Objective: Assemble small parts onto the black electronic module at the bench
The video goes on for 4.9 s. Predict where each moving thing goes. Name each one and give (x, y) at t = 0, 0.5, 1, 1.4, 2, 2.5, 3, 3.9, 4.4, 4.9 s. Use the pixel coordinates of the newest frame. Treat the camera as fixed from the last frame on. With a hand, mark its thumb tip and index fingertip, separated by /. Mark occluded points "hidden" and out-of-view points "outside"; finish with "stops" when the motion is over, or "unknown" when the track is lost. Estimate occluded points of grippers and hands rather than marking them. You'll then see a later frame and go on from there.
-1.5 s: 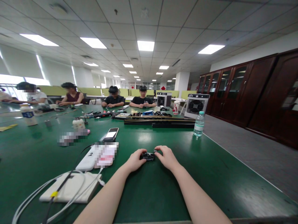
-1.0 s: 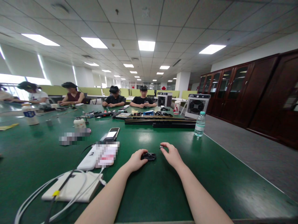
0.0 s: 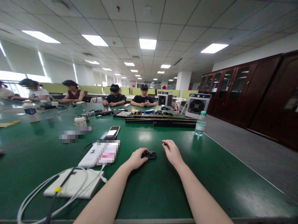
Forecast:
small white and black part: (163, 144) (154, 153) (151, 156) stops
right hand: (164, 145)/(161, 142) (155, 155)/(152, 151) (152, 158)/(150, 155) (154, 159)/(150, 153) (157, 158)/(154, 150) (157, 157)/(154, 151) (157, 158)/(154, 151) (160, 156)/(154, 151) stops

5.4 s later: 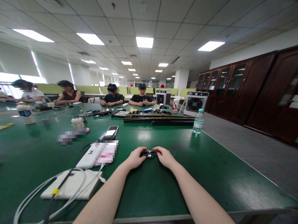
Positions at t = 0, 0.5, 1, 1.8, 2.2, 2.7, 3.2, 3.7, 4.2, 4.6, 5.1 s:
small white and black part: (149, 156) (150, 155) (153, 151) (158, 146) (159, 145) (160, 144) (160, 145) (152, 152) (150, 155) stops
right hand: (158, 153)/(152, 150) (151, 158)/(149, 154) (153, 153)/(152, 150) (159, 148)/(156, 144) (161, 146)/(158, 142) (162, 146)/(158, 142) (161, 146)/(158, 143) (153, 154)/(151, 151) (150, 156)/(148, 153) (151, 158)/(148, 154) (154, 157)/(152, 150)

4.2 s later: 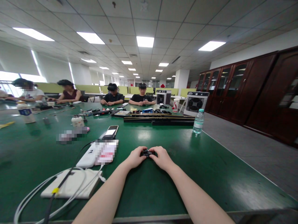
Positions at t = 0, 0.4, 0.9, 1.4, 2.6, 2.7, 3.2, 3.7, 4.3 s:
right hand: (150, 155)/(148, 152) (151, 158)/(148, 154) (154, 157)/(152, 150) (155, 156)/(152, 149) stops

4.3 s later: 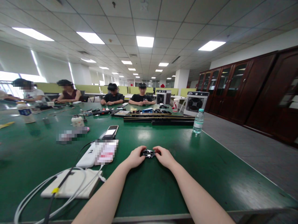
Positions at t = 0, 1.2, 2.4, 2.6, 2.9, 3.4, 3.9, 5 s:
small white and black part: (149, 155) (150, 154) (154, 150) (156, 149) (158, 147) (159, 145) (159, 145) (153, 150)
right hand: (156, 154)/(152, 150) (151, 156)/(150, 151) (155, 152)/(153, 148) (156, 151)/(154, 147) (158, 149)/(156, 145) (160, 147)/(157, 143) (160, 147)/(158, 143) (154, 152)/(152, 148)

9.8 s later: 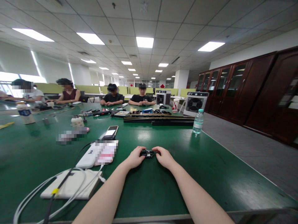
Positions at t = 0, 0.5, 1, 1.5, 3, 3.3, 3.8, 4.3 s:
right hand: (158, 155)/(152, 150) (157, 154)/(151, 150) (158, 154)/(151, 151) (158, 154)/(151, 151) (158, 153)/(151, 151) (158, 153)/(151, 151) (151, 157)/(150, 152) (151, 158)/(149, 155)

